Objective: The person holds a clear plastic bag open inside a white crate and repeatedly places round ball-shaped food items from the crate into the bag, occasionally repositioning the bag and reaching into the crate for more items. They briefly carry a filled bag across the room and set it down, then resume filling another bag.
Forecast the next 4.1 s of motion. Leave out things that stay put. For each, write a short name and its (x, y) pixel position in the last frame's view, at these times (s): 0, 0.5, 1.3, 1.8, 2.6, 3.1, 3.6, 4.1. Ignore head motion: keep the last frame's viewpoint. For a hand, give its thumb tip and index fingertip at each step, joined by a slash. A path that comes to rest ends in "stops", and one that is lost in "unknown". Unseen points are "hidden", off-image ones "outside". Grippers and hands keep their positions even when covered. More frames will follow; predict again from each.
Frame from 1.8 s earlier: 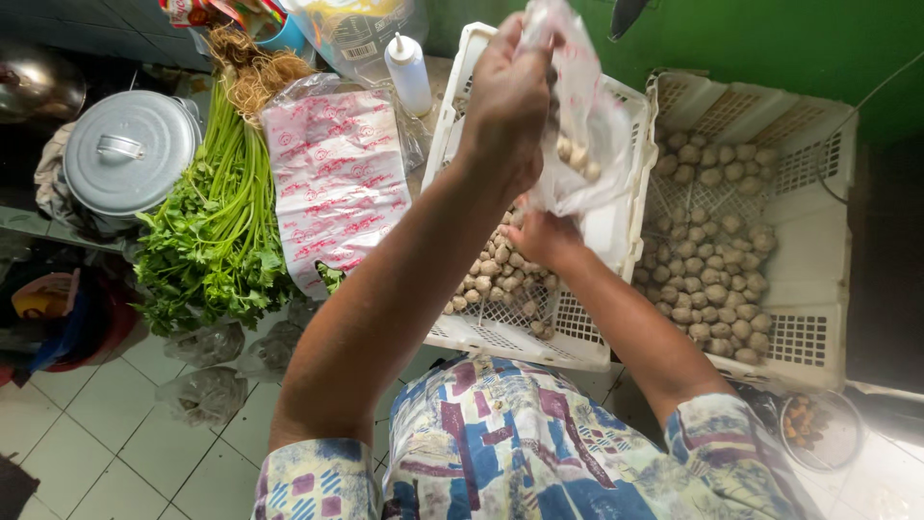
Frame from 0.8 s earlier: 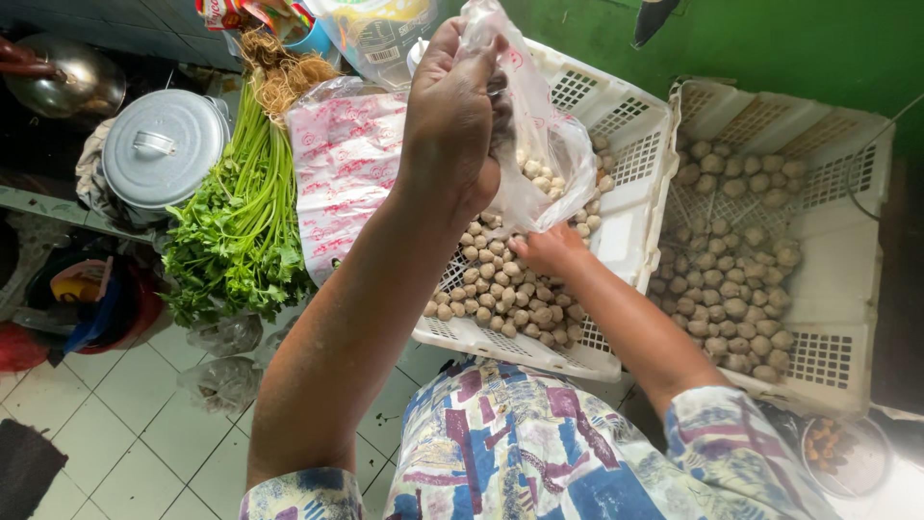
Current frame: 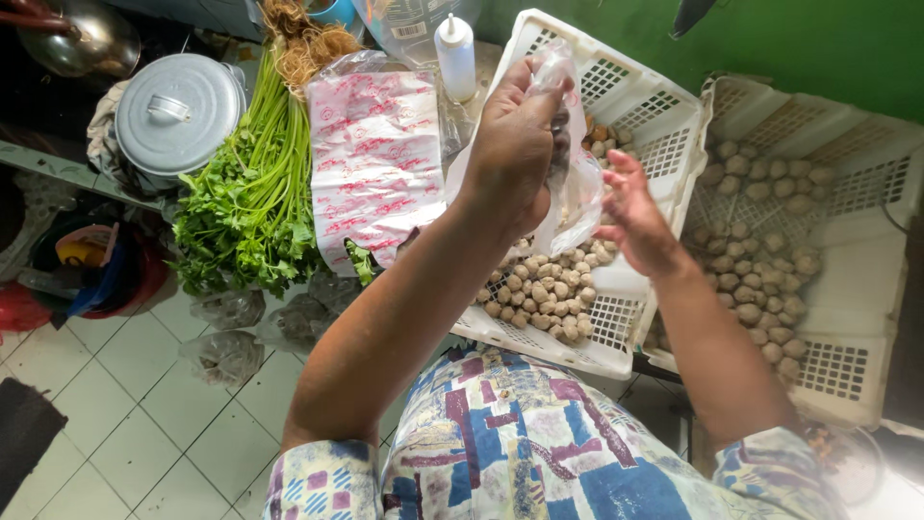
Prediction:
clear plastic bag: (563, 173) (554, 241) (562, 230) (561, 236) (562, 241) (555, 240) (555, 244) (553, 235)
left hand: (560, 76)/(570, 58) (505, 217)/(510, 224) (507, 227)/(508, 215) (500, 235)/(502, 230) (500, 235)/(503, 232) (499, 232)/(506, 233) (497, 233)/(507, 231) (488, 226)/(496, 225)
right hand: (603, 195)/(608, 156) (621, 214)/(618, 199) (544, 328)/(528, 325) (570, 297)/(555, 267) (572, 318)/(565, 300) (557, 329)/(557, 317) (563, 286)/(578, 241) (543, 298)/(534, 290)

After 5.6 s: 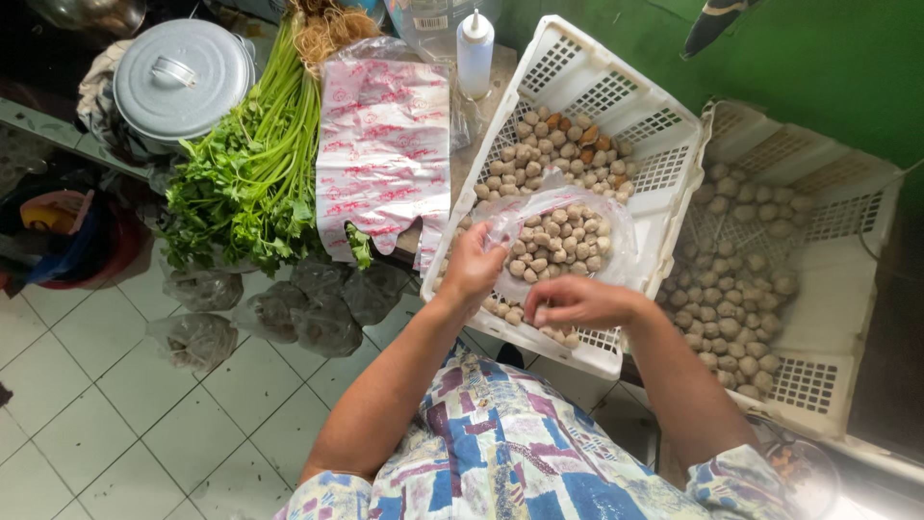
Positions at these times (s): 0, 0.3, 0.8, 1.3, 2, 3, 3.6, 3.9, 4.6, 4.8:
left hand: (509, 246)/(513, 229) (499, 229)/(507, 223) (495, 239)/(502, 229) (498, 231)/(506, 220) (496, 227)/(501, 218) stops
right hand: (535, 319)/(528, 316) (524, 317)/(514, 306) (475, 301)/(474, 299) (543, 272)/(529, 253) (520, 316)/(517, 313) (547, 326)/(540, 319) (576, 310)/(572, 307) (567, 304)/(569, 313) (562, 289)/(555, 287) (569, 296)/(560, 294)

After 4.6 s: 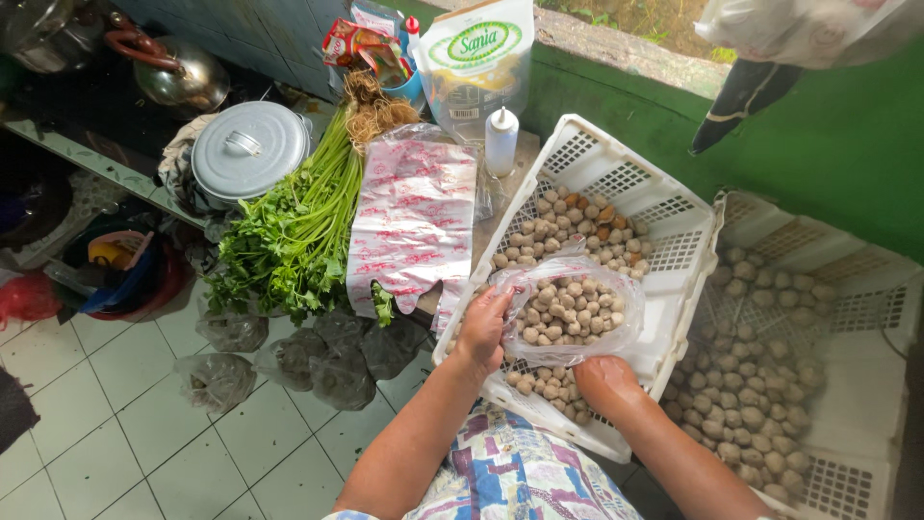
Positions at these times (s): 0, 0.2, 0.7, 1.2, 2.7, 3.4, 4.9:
right hand: (576, 360)/(570, 358) (583, 368)/(574, 365) (581, 375)/(566, 365) (581, 380)/(566, 370) (571, 381)/(560, 373) (559, 408)/(549, 395) (576, 416)/(578, 414)

